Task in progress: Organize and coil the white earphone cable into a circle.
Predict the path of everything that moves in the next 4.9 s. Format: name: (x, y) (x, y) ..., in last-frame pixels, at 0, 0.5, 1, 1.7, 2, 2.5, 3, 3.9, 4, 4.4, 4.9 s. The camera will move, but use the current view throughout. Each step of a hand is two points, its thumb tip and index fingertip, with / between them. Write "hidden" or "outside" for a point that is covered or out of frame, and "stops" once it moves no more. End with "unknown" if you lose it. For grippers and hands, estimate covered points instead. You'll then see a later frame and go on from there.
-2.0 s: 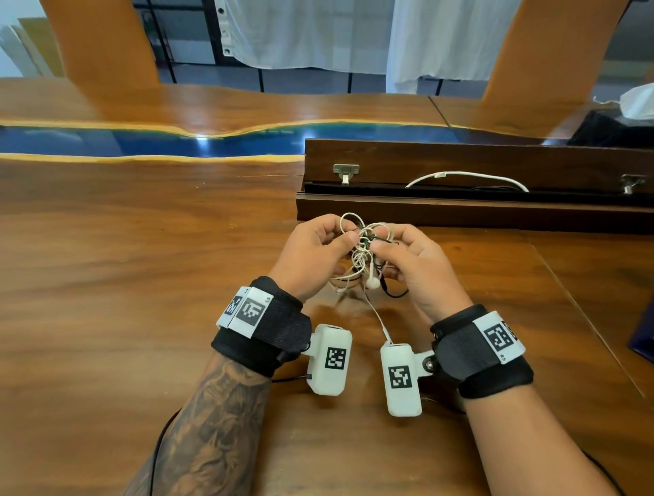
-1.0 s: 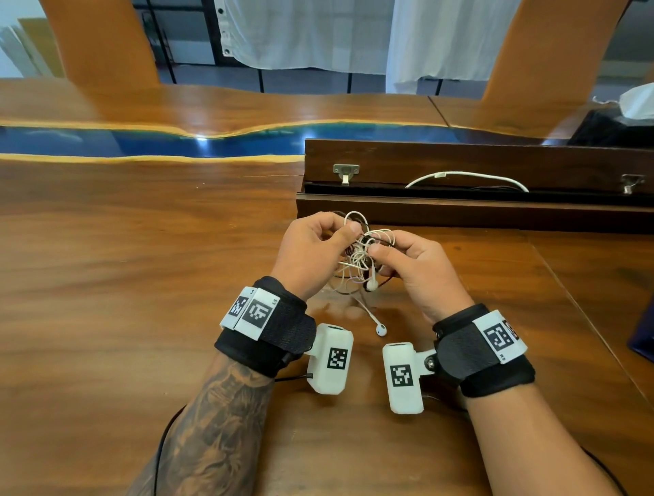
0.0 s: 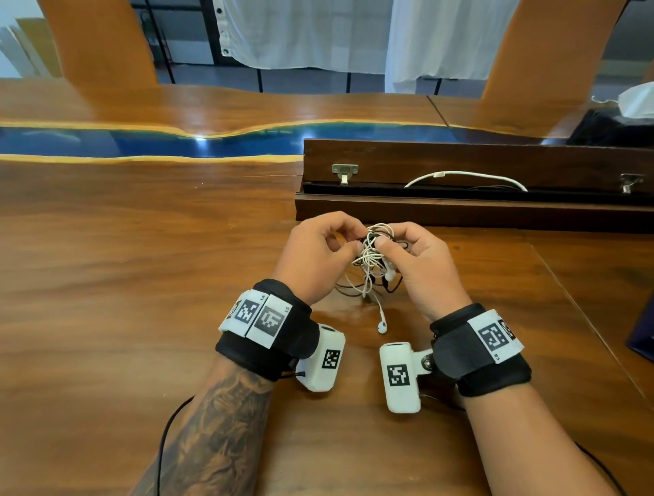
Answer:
tangled white and black earphones: (372, 260) (376, 266) (378, 265) (379, 265) (375, 251) (349, 247) (353, 243) (342, 248) (353, 253) (359, 238) (358, 235)
left hand: (359, 242)/(367, 235) (367, 252)/(366, 248) (365, 246)/(365, 247) (341, 216)/(348, 222) (368, 221)/(364, 237) (325, 224)/(336, 218) (317, 214)/(334, 211) (325, 212)/(340, 205) (341, 219)/(353, 211) (323, 217)/(339, 214) (320, 218)/(340, 212)
right hand: (379, 239)/(375, 234) (373, 239)/(369, 231) (371, 242)/(372, 235) (394, 236)/(385, 242) (382, 242)/(378, 233) (391, 233)/(395, 216) (400, 244)/(403, 219) (403, 216)/(399, 205) (380, 228)/(377, 213) (440, 209)/(428, 215) (408, 219)/(417, 203)

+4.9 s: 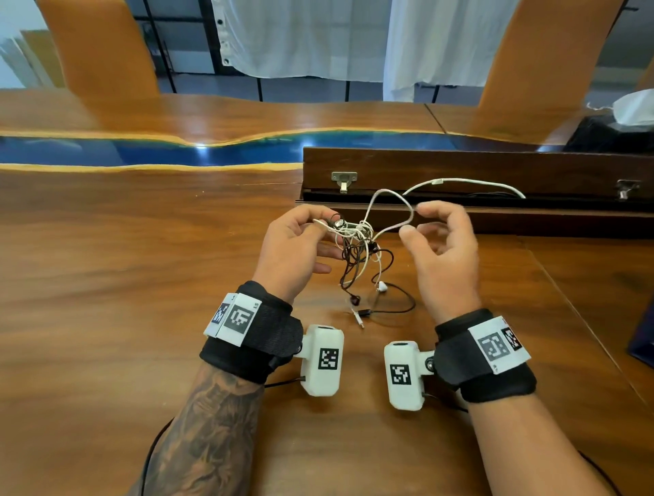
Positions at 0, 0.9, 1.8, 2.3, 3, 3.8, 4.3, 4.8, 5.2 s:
tangled white and black earphones: (358, 243) (359, 243) (372, 246) (373, 244) (330, 240) (354, 255) (360, 253) (372, 264) (376, 271)
left hand: (320, 226)/(339, 221) (327, 218)/(339, 223) (336, 227)/(353, 231) (336, 225)/(355, 230) (296, 209)/(312, 213) (338, 222)/(346, 238) (337, 228)/(340, 205) (360, 245)/(368, 235) (368, 246)/(364, 247)
right hand: (407, 227)/(416, 211) (370, 248)/(366, 229) (383, 246)/(376, 232) (378, 259)/(380, 252) (422, 221)/(408, 221) (366, 252)/(364, 228) (405, 225)/(398, 224) (397, 228)/(394, 227) (393, 231)/(398, 220)

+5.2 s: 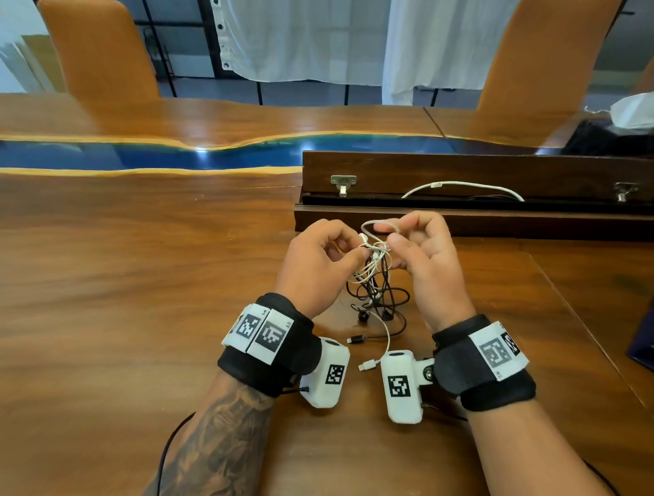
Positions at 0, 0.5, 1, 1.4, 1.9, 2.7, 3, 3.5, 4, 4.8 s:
tangled white and black earphones: (375, 274) (371, 280) (365, 269) (358, 275) (345, 268) (362, 270) (363, 262) (370, 272) (349, 262) (354, 254)
left hand: (366, 250)/(362, 250) (366, 252)/(360, 254) (351, 237)/(349, 239) (350, 236)/(364, 238) (335, 224)/(350, 218) (350, 238)/(358, 244) (327, 227)/(335, 219) (368, 230)/(352, 236) (328, 233)/(333, 227) (314, 226)/(320, 216)
right hand: (391, 234)/(397, 223) (370, 254)/(369, 240) (384, 238)/(379, 230) (388, 239)/(379, 237) (407, 226)/(393, 248) (412, 231)/(407, 221) (401, 235)/(391, 244) (381, 244)/(376, 245) (403, 225)/(397, 224) (413, 227)/(424, 223)

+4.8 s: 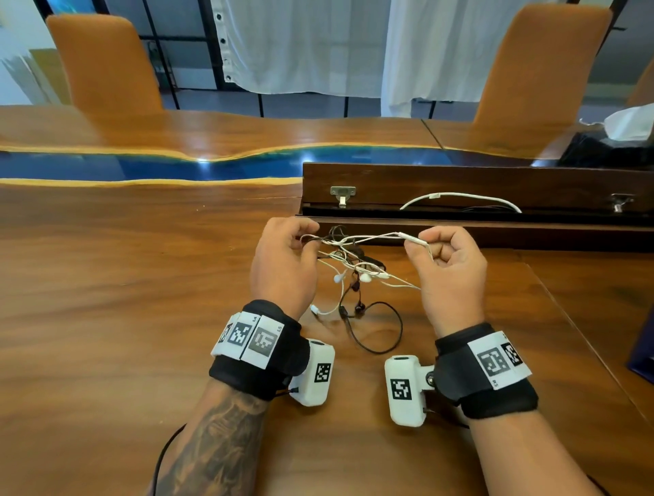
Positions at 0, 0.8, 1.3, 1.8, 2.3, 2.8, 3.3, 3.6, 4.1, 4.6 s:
tangled white and black earphones: (354, 266) (352, 280) (378, 268) (367, 241) (358, 246) (341, 246) (357, 258) (363, 261) (365, 265) (353, 265)
left hand: (314, 238)/(320, 228) (306, 238)/(318, 241) (365, 267)/(348, 269) (359, 263)/(365, 264) (353, 250)/(356, 248) (310, 231)/(319, 236) (334, 241)/(344, 250) (316, 230)/(325, 234) (321, 224)/(333, 228) (328, 227)/(337, 239)
right hand: (411, 239)/(423, 235) (432, 239)/(440, 240) (464, 216)/(395, 242) (415, 239)/(399, 233) (370, 260)/(380, 229) (428, 238)/(410, 248) (379, 258)/(374, 228) (411, 248)/(412, 247) (421, 234)/(427, 231) (426, 234)/(406, 256)

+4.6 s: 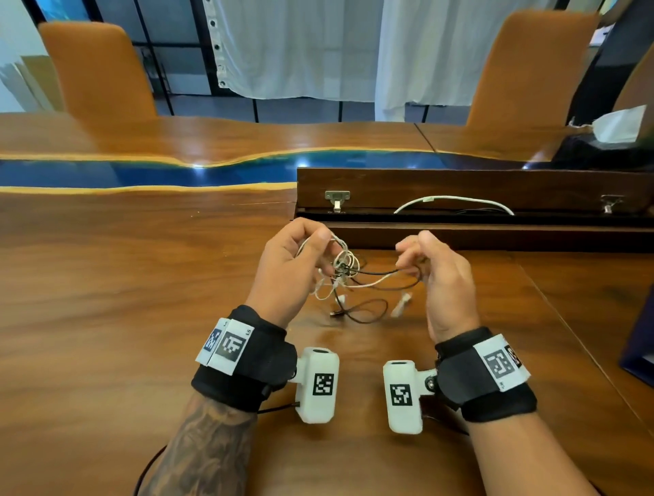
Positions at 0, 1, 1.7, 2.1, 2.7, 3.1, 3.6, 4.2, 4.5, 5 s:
tangled white and black earphones: (347, 270) (361, 273) (362, 283) (371, 285) (367, 291) (370, 275) (361, 283) (356, 284) (371, 262) (361, 292)
left hand: (321, 232)/(331, 245) (336, 239)/(329, 244) (352, 259)/(347, 279) (347, 253)/(340, 251) (362, 271)/(353, 278) (311, 239)/(312, 247) (361, 268)/(356, 264) (339, 257)/(339, 267) (321, 257)/(316, 243) (342, 260)/(353, 262)
right hand: (419, 238)/(400, 261) (366, 268)/(374, 277) (376, 269)/(374, 273) (379, 261)/(377, 280) (372, 261)/(366, 274) (407, 255)/(407, 264) (371, 266)/(366, 258) (386, 258)/(375, 258) (418, 250)/(404, 246) (385, 244)/(362, 240)

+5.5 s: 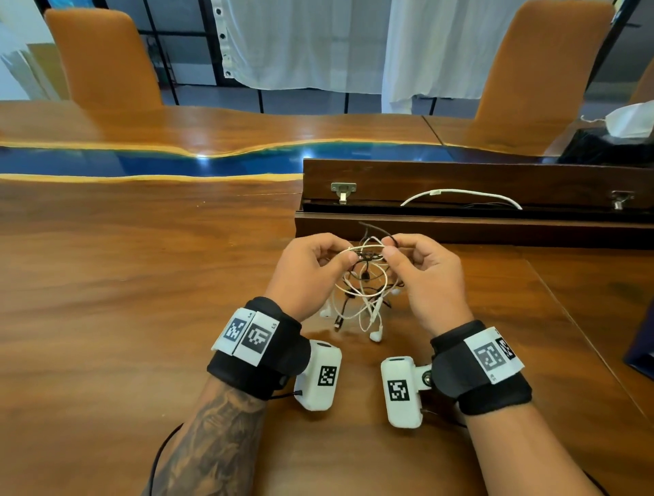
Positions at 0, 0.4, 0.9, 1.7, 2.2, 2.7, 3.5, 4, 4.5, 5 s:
tangled white and black earphones: (366, 278) (364, 281) (364, 278) (359, 277) (376, 254) (368, 270) (363, 289) (359, 258) (358, 283) (342, 270)
left hand: (352, 250)/(358, 254) (347, 236)/(340, 249) (349, 247)/(351, 247) (327, 235)/(347, 234) (363, 238)/(346, 240) (354, 269)/(362, 257) (354, 259)/(367, 255) (298, 252)/(317, 248) (319, 226)/(338, 234) (306, 214)/(325, 213)
right hand: (387, 248)/(383, 242) (389, 250)/(392, 235) (397, 240)/(394, 240) (382, 242)/(371, 239) (393, 239)/(387, 250) (371, 251)/(375, 250) (368, 250)/(368, 230) (446, 226)/(441, 222) (367, 263)/(365, 259) (378, 280)/(367, 268)

